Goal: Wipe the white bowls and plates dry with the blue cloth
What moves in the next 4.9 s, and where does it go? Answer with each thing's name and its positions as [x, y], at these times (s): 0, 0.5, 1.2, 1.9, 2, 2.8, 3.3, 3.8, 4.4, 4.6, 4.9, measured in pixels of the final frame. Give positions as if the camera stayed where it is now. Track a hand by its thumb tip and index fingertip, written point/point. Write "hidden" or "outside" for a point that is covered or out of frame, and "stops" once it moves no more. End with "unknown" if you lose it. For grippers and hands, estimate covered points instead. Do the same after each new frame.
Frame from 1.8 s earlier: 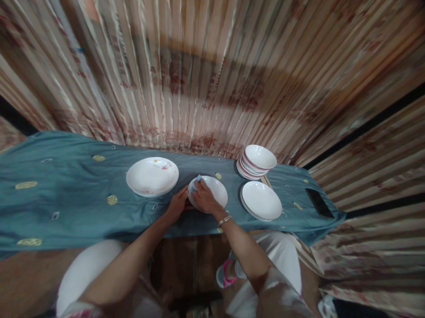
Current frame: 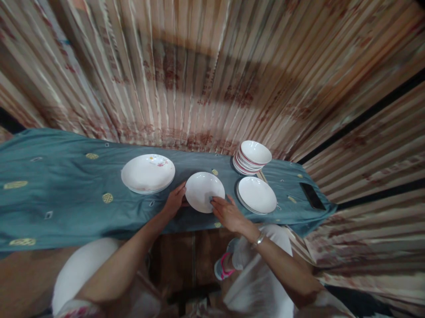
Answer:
small white plate: [205, 192] [203, 192] [204, 193] [205, 186] [206, 183] [202, 183] [199, 184] [202, 184] [208, 183] [206, 183] [203, 183]
light blue cloth: [212, 202] [212, 188] [212, 199] [233, 207] [232, 202] [192, 168] [218, 170] [218, 185] [228, 168] [226, 167] [211, 161]
left hand: [187, 188]/[188, 182] [188, 188]/[189, 182] [186, 190]/[186, 194] [203, 197]/[206, 200] [201, 188]/[202, 191] [183, 175]/[184, 180] [180, 179]/[181, 179] [184, 177]/[189, 181] [192, 178]/[195, 184] [193, 177]/[196, 180] [191, 176]/[192, 177]
right hand: [213, 210]/[208, 206] [212, 195]/[208, 188] [209, 196]/[204, 193] [237, 202]/[235, 197] [235, 197]/[234, 189] [191, 176]/[189, 166] [220, 174]/[218, 165] [225, 176]/[215, 174] [230, 166]/[224, 175] [228, 165]/[223, 175] [210, 169]/[206, 159]

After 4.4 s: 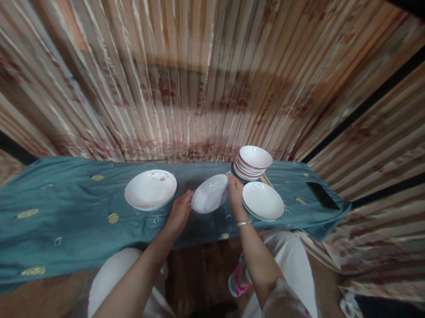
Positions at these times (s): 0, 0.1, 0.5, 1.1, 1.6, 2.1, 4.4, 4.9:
light blue cloth: [229, 176] [227, 175] [210, 172] [200, 175] [220, 180] [220, 191] [221, 196] [229, 177]
left hand: [193, 191]/[197, 196] [194, 190]/[197, 192] [193, 188]/[194, 189] [189, 187]/[192, 191] [187, 189]/[190, 191] [187, 189]/[189, 191] [189, 191]/[190, 194] [196, 200]/[199, 206]
right hand: [230, 174]/[226, 183] [228, 174]/[225, 184] [210, 179]/[206, 170] [200, 184]/[198, 173] [222, 182]/[217, 177] [221, 187]/[218, 180] [227, 185]/[218, 190] [232, 177]/[228, 184]

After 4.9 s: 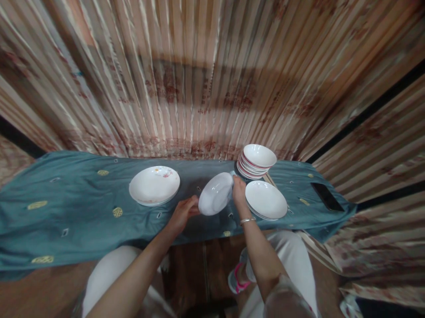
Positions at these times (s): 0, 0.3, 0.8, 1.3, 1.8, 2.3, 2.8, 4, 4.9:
small white plate: [216, 193] [213, 194] [208, 196] stops
light blue cloth: [232, 176] [228, 174] [210, 177] [195, 182] [219, 176] [225, 183] [207, 175] [218, 177] hidden
left hand: [199, 197]/[202, 203] [194, 190]/[201, 191] [197, 189]/[200, 190] unknown
right hand: [235, 175]/[231, 182] [228, 174]/[224, 180] [211, 180]/[207, 172] [196, 187]/[194, 178] [221, 179]/[215, 174] [228, 183]/[220, 183] [208, 179]/[204, 172] [221, 176]/[215, 173] unknown

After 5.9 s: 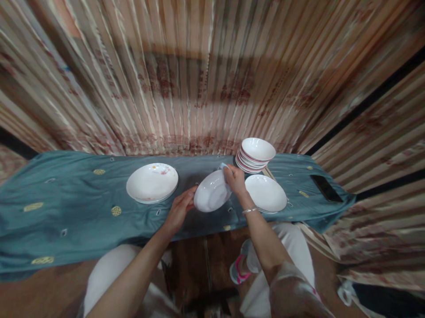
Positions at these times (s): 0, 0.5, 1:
light blue cloth: [223, 168] [212, 170] [192, 183]
right hand: [224, 166]/[225, 176] [213, 170]/[207, 171] [192, 188]/[190, 180]

